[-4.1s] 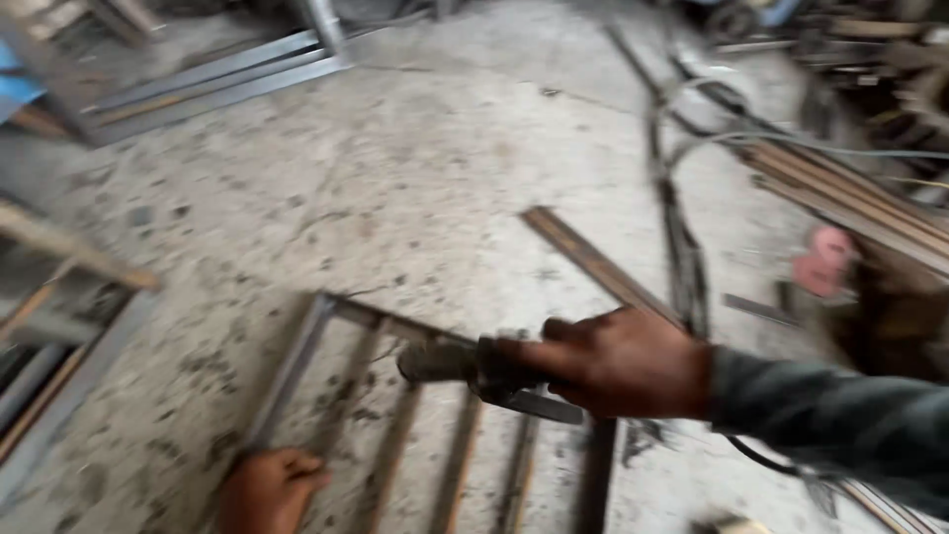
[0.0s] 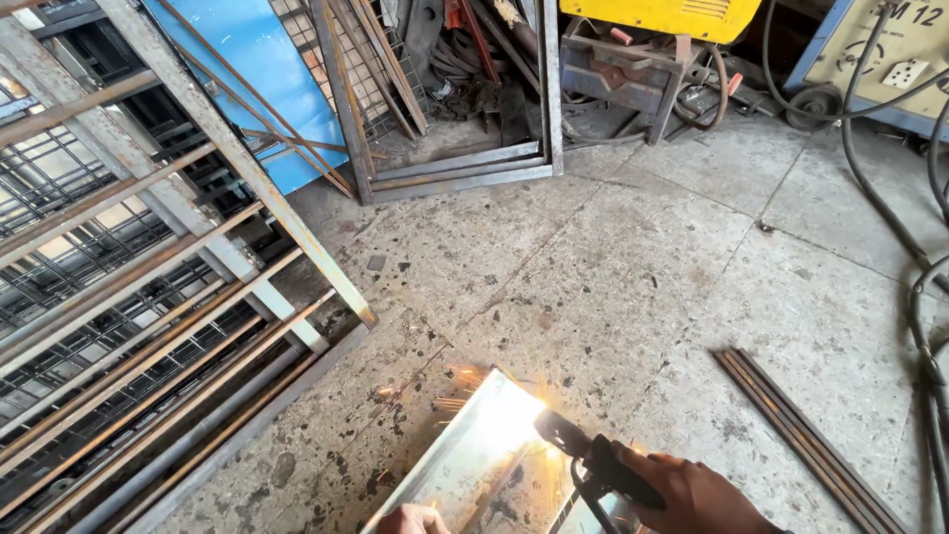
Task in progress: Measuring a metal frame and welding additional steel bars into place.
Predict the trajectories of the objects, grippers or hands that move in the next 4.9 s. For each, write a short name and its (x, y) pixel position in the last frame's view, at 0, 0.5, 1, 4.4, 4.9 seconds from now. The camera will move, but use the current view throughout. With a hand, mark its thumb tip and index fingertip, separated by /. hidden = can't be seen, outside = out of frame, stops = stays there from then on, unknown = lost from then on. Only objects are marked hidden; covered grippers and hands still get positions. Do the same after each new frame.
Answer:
black welding electrode holder: (601, 457) (602, 457) (597, 468) outside outside
right hand: (630, 509)/(616, 443) (645, 512)/(616, 444) (639, 513)/(609, 454) outside outside

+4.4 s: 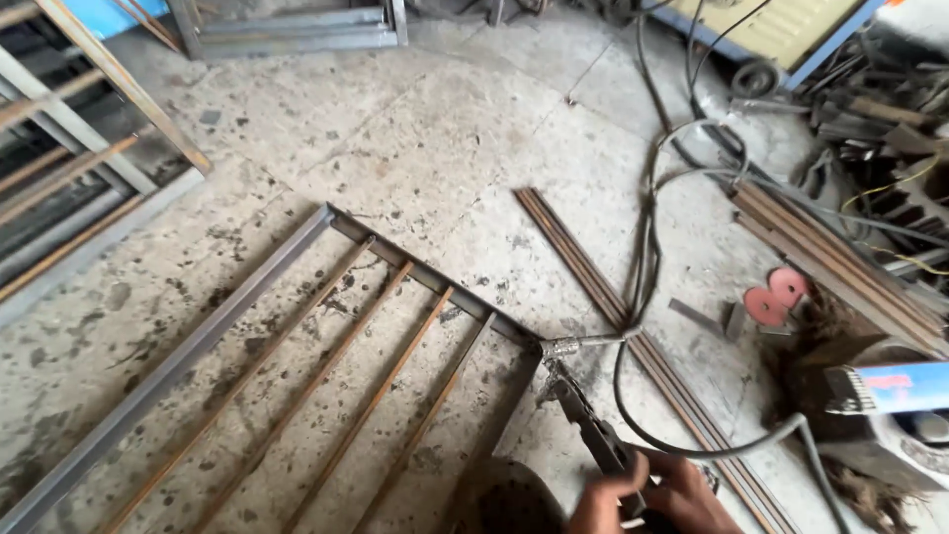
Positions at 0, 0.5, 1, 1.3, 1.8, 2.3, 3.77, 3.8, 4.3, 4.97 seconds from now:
black welding electrode holder: (605, 445) (583, 401) (586, 394) (662, 349) (663, 391) (652, 395) (623, 352) stops
tape measure: hidden hidden hidden hidden (603, 450) (603, 450) (594, 449) (594, 449) (573, 455) (559, 397)
right hand: (632, 487)/(625, 455) (605, 454)/(596, 432) (623, 445)/(619, 421) (679, 398)/(674, 382) (671, 426)/(690, 407) (657, 434)/(684, 412) (599, 509)/(603, 445) (596, 522)/(597, 452) (589, 450)/(582, 431) (542, 388)/(569, 410)

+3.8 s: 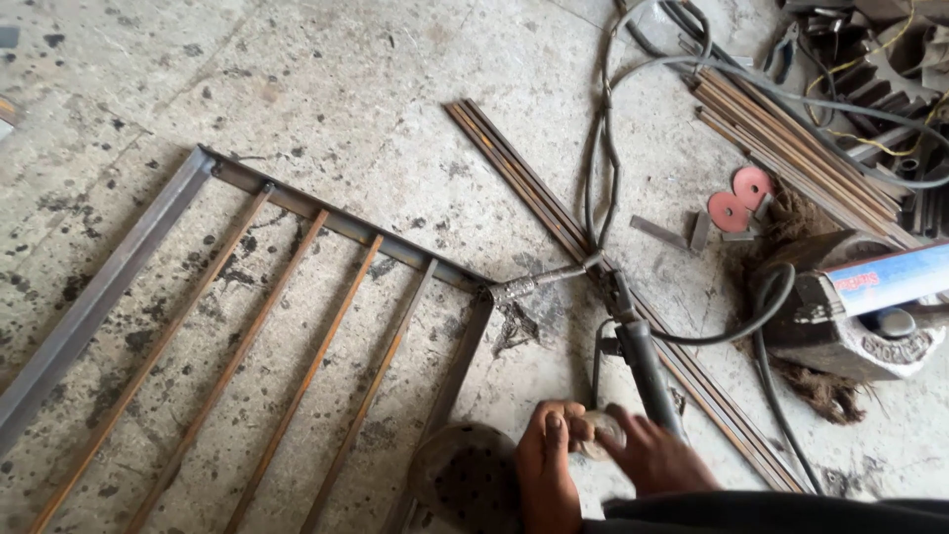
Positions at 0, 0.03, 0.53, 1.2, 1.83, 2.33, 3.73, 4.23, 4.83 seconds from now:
tape measure: (598, 433) (598, 432) (574, 441) (549, 369) (514, 316) (512, 304) (496, 334) (439, 284) (449, 284)
rusty steel bar: (233, 366) (233, 366) (233, 366) (233, 366) (222, 392) (219, 389) (155, 359) (155, 359) (218, 336)
left hand: (551, 413)/(580, 412) (549, 415)/(578, 413) (574, 434)/(556, 420) (255, 273)/(226, 252) (270, 317)/(269, 309) (270, 320)/(271, 319) (317, 257)/(331, 266) (280, 257)/(260, 258) (289, 281)/(279, 274)
right hand: (606, 483)/(602, 414) (603, 496)/(596, 422) (589, 427)/(579, 405) (529, 360)/(561, 377) (508, 322)/(532, 326) (505, 295)/(529, 305) (474, 322)/(476, 309) (439, 310)/(410, 287) (450, 304)/(430, 285)

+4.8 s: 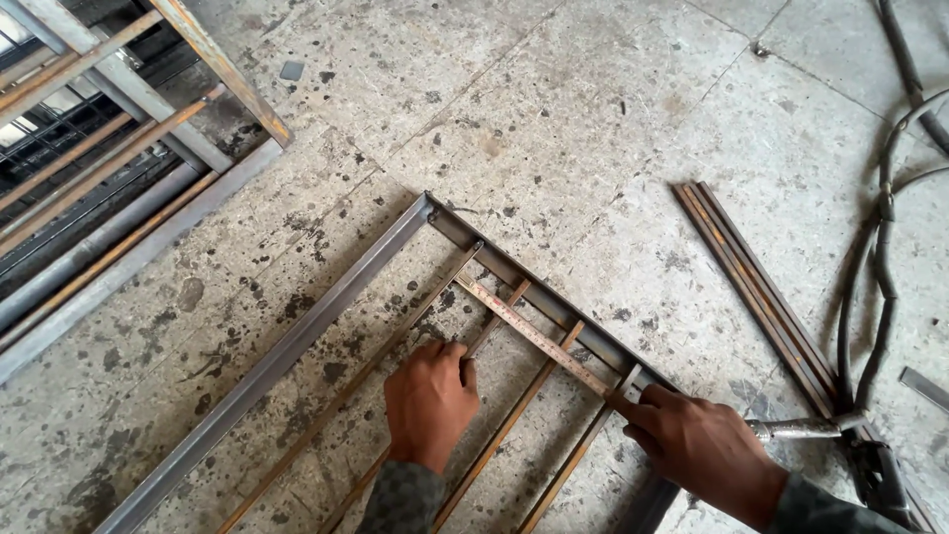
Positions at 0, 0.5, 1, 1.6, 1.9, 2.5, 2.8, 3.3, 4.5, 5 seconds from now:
tape measure: (642, 418) (641, 418) (640, 418) (673, 454) (704, 483) (717, 485) (708, 477) (706, 477) (700, 473) (732, 502)
rusty steel bar: (486, 452) (486, 452) (486, 452) (486, 452) (492, 446) (491, 445) (490, 445) (491, 447) (495, 447) (556, 372)
left hand: (466, 362)/(457, 351) (465, 362)/(458, 353) (466, 363)/(459, 352) (479, 368)/(463, 346) (524, 413)/(506, 389) (519, 417)/(512, 402) (517, 417)/(510, 401) (517, 420)/(510, 402) (522, 422)/(515, 402) (547, 418)/(528, 397)
right hand: (633, 437)/(608, 402) (632, 434)/(607, 403) (631, 435)/(605, 403) (660, 469)/(639, 435) (688, 498)/(662, 454) (704, 497)/(683, 463) (694, 488)/(668, 446) (694, 486)/(667, 449) (689, 480)/(667, 452) (708, 506)/(682, 473)

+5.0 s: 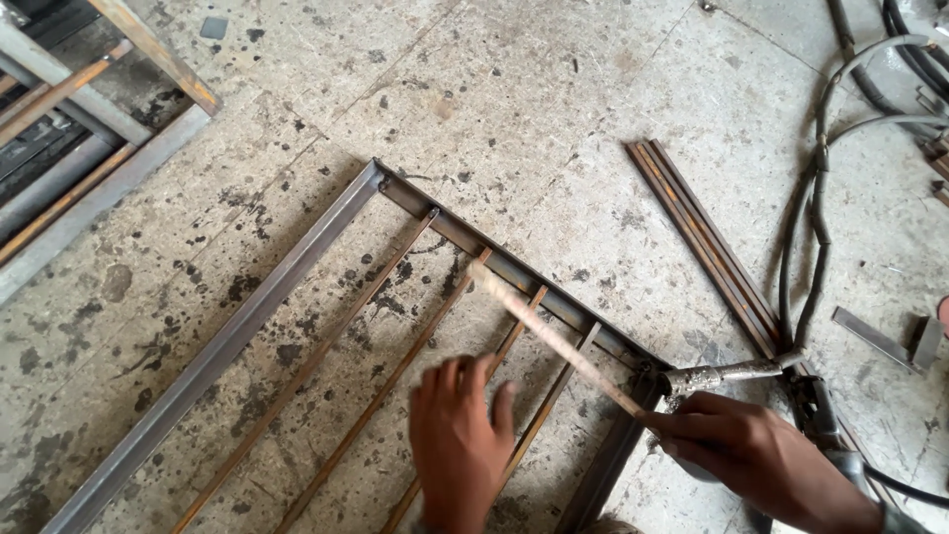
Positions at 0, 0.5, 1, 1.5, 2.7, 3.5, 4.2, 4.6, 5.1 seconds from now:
tape measure: (687, 451) (496, 432) (472, 290) (484, 306) (427, 258) (431, 252) (564, 367) (580, 349) (571, 324)
rusty steel bar: (528, 436) (528, 436) (528, 436) (530, 442) (534, 425) (546, 419) (526, 384) stops
left hand: (508, 385)/(489, 366) (512, 397)/(513, 407) (477, 287)/(481, 288) (496, 322)/(492, 312) (438, 264)/(435, 260) (437, 255)/(438, 256) (469, 302)/(473, 306) (480, 291)/(488, 297) (477, 271)/(486, 278)
right hand: (665, 456)/(640, 428) (595, 525)/(576, 488) (578, 497)/(566, 482) (548, 455)/(532, 437) (544, 439)/(523, 433) (552, 448)/(529, 433) (543, 363)/(539, 344) (562, 352)/(544, 338) (557, 324)/(541, 315)

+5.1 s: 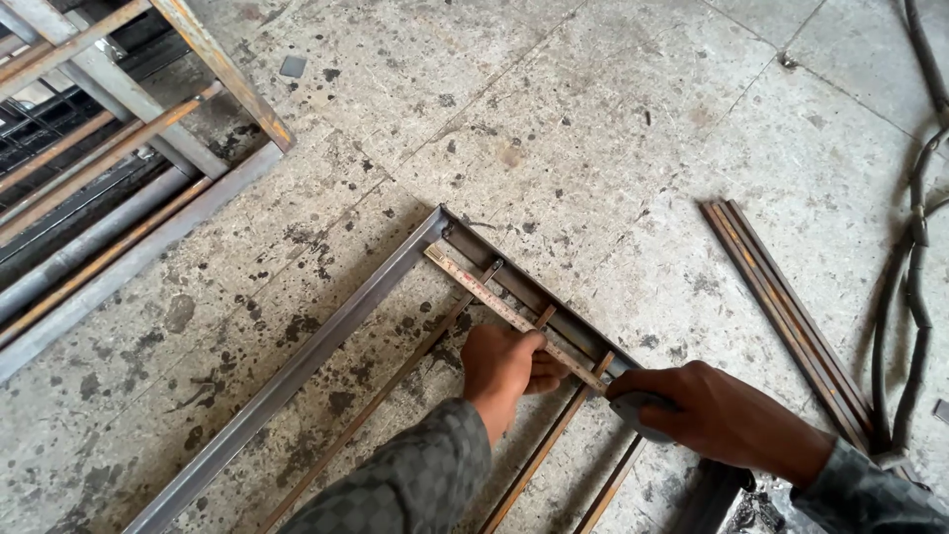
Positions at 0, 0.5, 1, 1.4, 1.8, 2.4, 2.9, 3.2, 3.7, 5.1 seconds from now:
tape measure: (644, 412) (637, 418) (694, 467) (662, 500) (662, 453) (656, 446) (624, 404) (624, 403) (624, 406) (662, 431)
rusty steel bar: (544, 317) (544, 317) (544, 317) (544, 317) (544, 317) (544, 317) (444, 441) stops
left hand: (537, 341)/(546, 349) (537, 348)/(542, 359) (499, 372)/(484, 390) (618, 487)/(619, 484) (499, 332)/(496, 336) (487, 354)/(468, 348) (471, 408)/(471, 416) (479, 415)/(472, 417) (486, 421)/(470, 416) (485, 414)/(477, 373)
right hand: (630, 413)/(608, 397) (624, 433)/(601, 404) (693, 496)/(654, 454) (677, 527)/(634, 455) (666, 470)/(627, 442) (643, 457)/(621, 433) (614, 415)/(599, 398) (617, 411)/(598, 396) (618, 410)/(598, 397) (648, 440)/(627, 418)

